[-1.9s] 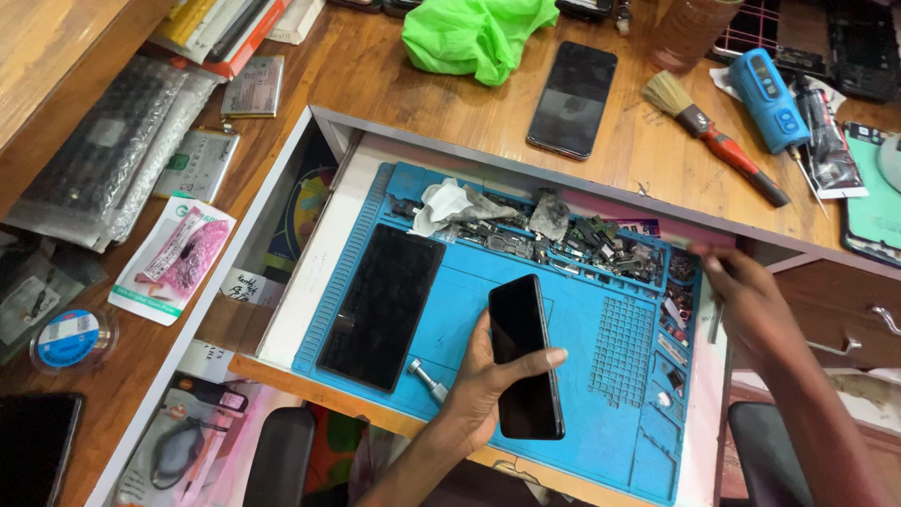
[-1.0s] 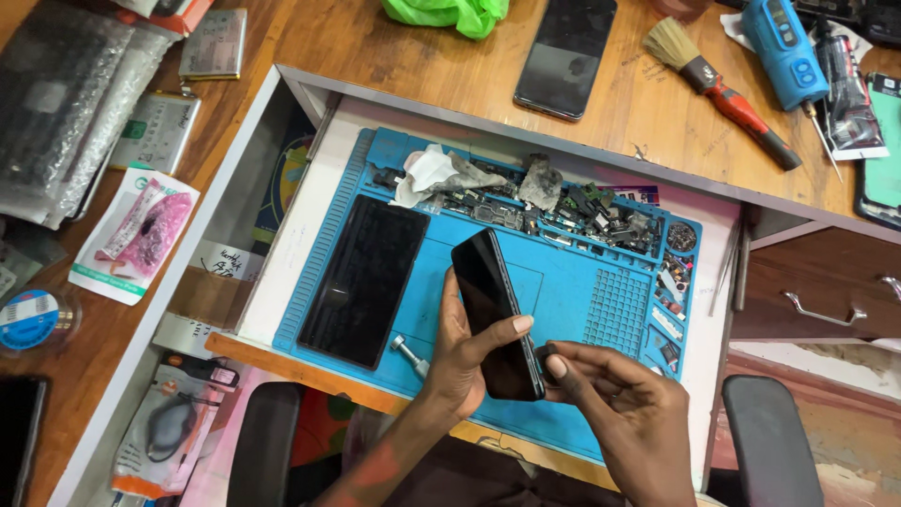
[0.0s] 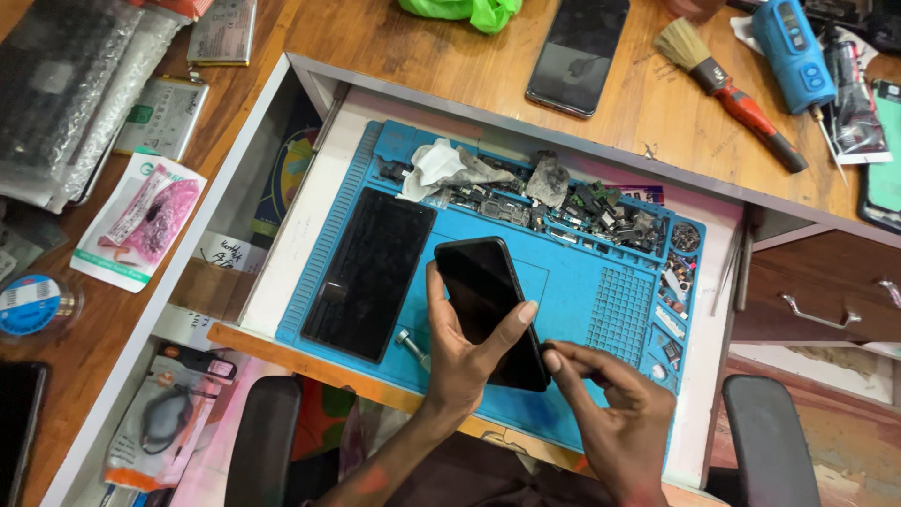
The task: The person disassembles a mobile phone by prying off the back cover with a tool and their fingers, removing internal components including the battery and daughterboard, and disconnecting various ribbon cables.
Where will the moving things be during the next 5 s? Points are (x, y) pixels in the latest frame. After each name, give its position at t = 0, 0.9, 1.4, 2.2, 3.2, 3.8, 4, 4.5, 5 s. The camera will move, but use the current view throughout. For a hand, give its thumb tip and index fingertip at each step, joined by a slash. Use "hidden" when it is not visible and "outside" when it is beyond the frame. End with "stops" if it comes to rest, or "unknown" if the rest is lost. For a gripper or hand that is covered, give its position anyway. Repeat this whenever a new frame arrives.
smartphone body with screen and battery: (491, 313) (499, 317) (494, 321) (524, 335) (528, 325) (531, 340) (535, 337) (531, 346) (519, 334)
small black pry pick: (543, 348) (546, 323) (556, 333) (571, 348) (583, 301) (588, 333) (588, 335) (590, 348) (571, 327)
left hand: (529, 313)/(485, 261) (502, 304)/(488, 263) (535, 326)/(491, 275) (568, 380)/(523, 273) (567, 378)/(512, 263) (557, 373)/(500, 293) (555, 374)/(504, 296) (563, 382)/(506, 300) (557, 373)/(491, 285)
right hand: (552, 362)/(556, 341) (546, 334)/(555, 324) (545, 338)/(548, 319) (586, 360)/(587, 343) (594, 319)/(605, 297) (597, 334)/(609, 314) (595, 352)/(614, 338) (599, 361)/(612, 352) (564, 344)/(578, 342)

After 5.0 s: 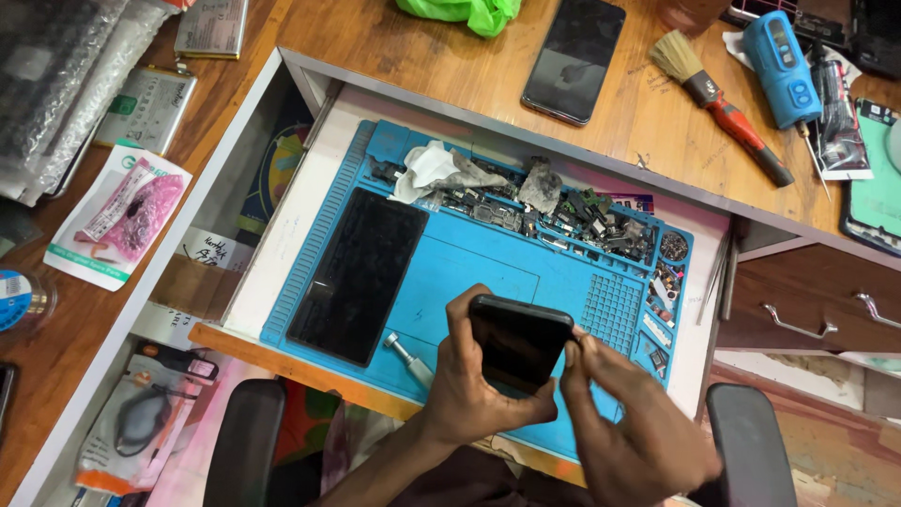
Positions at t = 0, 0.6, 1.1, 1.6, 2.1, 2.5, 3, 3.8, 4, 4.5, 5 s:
smartphone body with screen and battery: (520, 342) (535, 337) (543, 343) (548, 346) (550, 350) (558, 354) (569, 360) (561, 355) (554, 357) (572, 363) (546, 341)
small black pry pick: (574, 338) (591, 325) (597, 342) (634, 344) (609, 347) (613, 347) (617, 348) (575, 322) (575, 324) (574, 329) (702, 290)
left hand: (556, 383)/(494, 292) (555, 377)/(508, 286) (558, 389)/(529, 295) (557, 390)/(537, 297) (553, 390)/(535, 299) (554, 393)/(543, 310) (555, 400)/(560, 298) (550, 394)/(559, 291) (553, 393)/(556, 304) (551, 400)/(556, 316) (545, 383)/(533, 287)
right hand: (566, 354)/(581, 354) (593, 342)/(601, 332) (602, 367)/(615, 348) (654, 359)/(653, 332) (629, 360)/(632, 334) (626, 380)/(617, 345) (634, 354)/(623, 332) (597, 340)/(594, 312) (595, 368)/(579, 337) (596, 344)/(590, 323) (721, 297)/(713, 280)

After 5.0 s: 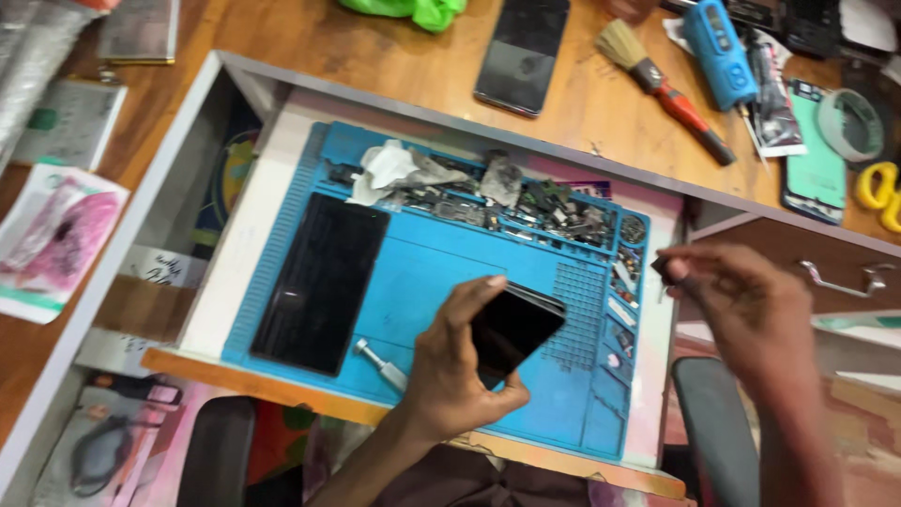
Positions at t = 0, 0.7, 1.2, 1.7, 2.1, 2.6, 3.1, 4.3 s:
smartphone body with screen and battery: (512, 330) (469, 322) (479, 336) (434, 324) (429, 323) (427, 318) (428, 316) (547, 342)
black POCO phone back cover: hidden (486, 323) (508, 338) (510, 334) (513, 333) (520, 324) (505, 309) (530, 295)
left hand: (516, 371)/(493, 277) (489, 340)/(431, 239) (497, 359)/(454, 241) (404, 321)/(446, 303) (397, 310)/(443, 300) (396, 301)/(437, 295) (406, 296)/(440, 287) (570, 366)/(510, 347)
right hand: (680, 270)/(672, 254) (597, 313)/(598, 285) (519, 320)/(512, 276) (543, 306)/(528, 278) (551, 302)/(534, 278) (552, 298)/(554, 261) (530, 301)/(539, 238) (582, 268)/(568, 256)

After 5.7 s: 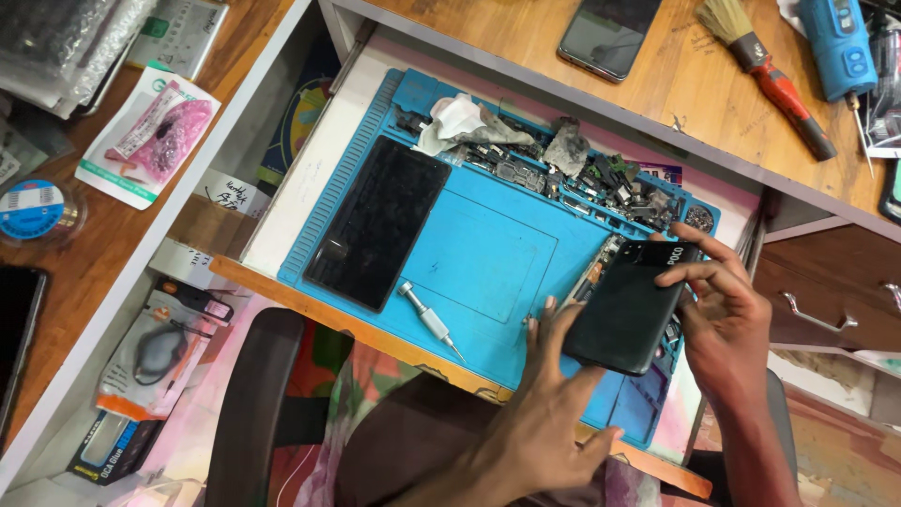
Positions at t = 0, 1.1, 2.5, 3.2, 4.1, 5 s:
smartphone body with screen and battery: (588, 282) (588, 282) (615, 312) (569, 296) (570, 279) (570, 279)
black POCO phone back cover: (631, 306) (630, 303) (616, 313) (572, 295) (570, 281) (526, 276)
silver precision screwdriver: (432, 321) (432, 321) (432, 321) (432, 321) (411, 288) (629, 263)
left hand: (616, 432)/(614, 358) (586, 403)/(594, 372) (577, 383)/(582, 305) (591, 383)/(569, 288) (587, 367)/(551, 268) (535, 308)/(521, 257)
right hand: (671, 290)/(662, 281) (683, 295)/(662, 284) (652, 298)/(652, 242) (607, 304)/(621, 248) (428, 317)/(436, 302) (608, 256)/(620, 222)

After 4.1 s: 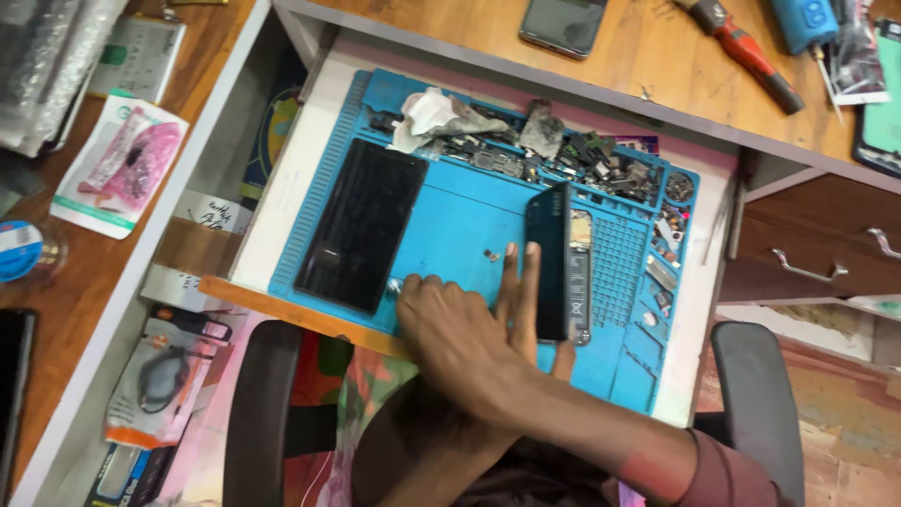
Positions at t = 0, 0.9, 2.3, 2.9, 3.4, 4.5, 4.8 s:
black POCO phone back cover: (549, 262) (505, 261) (467, 244) (415, 247) (444, 268) (453, 276) (452, 276)
silver precision screwdriver: (397, 287) (606, 239) (628, 219) (502, 251) (462, 299) (488, 323) (489, 322)
left hand: (575, 344)/(528, 252) (518, 293)/(499, 244) (473, 275)/(434, 221) (421, 280)/(371, 225) (434, 288)/(412, 262) (416, 236)/(414, 233) (421, 227)/(419, 216)
right hand: (417, 313)/(423, 298) (585, 234)/(592, 200) (580, 217)/(580, 215) (504, 264)/(496, 240) (463, 309)/(458, 285) (469, 335)/(483, 296) (468, 335)/(482, 296)

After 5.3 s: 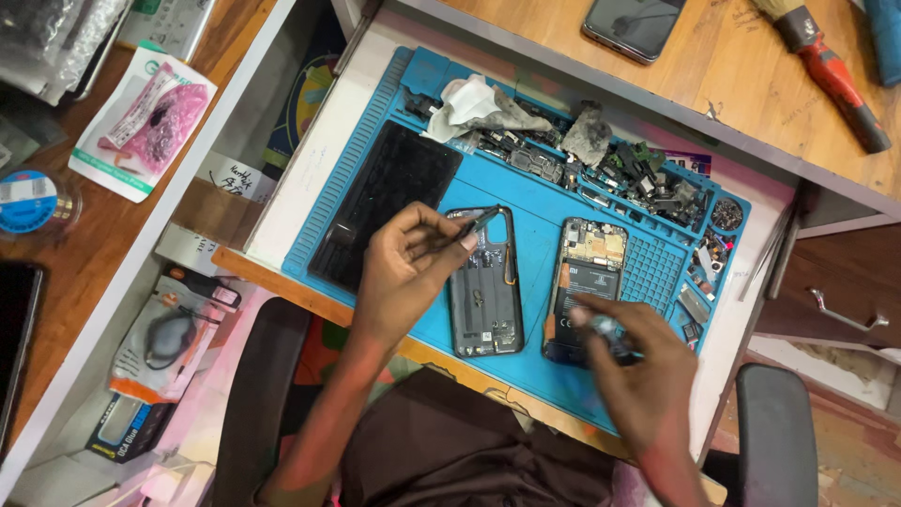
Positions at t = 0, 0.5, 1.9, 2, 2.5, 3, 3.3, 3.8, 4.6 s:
silver precision screwdriver: (605, 330) (646, 336) (681, 292) (676, 296) stops
black motherboard cover plate: (479, 223) (463, 206) (474, 221) stops
left hand: (469, 241)/(456, 237) (481, 200)/(463, 222) (575, 372)/(592, 338) (578, 370)/(590, 339) (579, 372)/(594, 339) (581, 370)/(605, 343) (582, 373)/(603, 349) (592, 381)/(590, 353) (583, 368)/(595, 344)
right hand: (581, 323)/(583, 295) (586, 370)/(626, 288) (653, 277)/(676, 248) (651, 278)/(673, 248) (650, 277)/(671, 247) (649, 279)/(672, 247) (650, 279)/(672, 247) (648, 281)/(670, 250) (636, 292)/(648, 251)

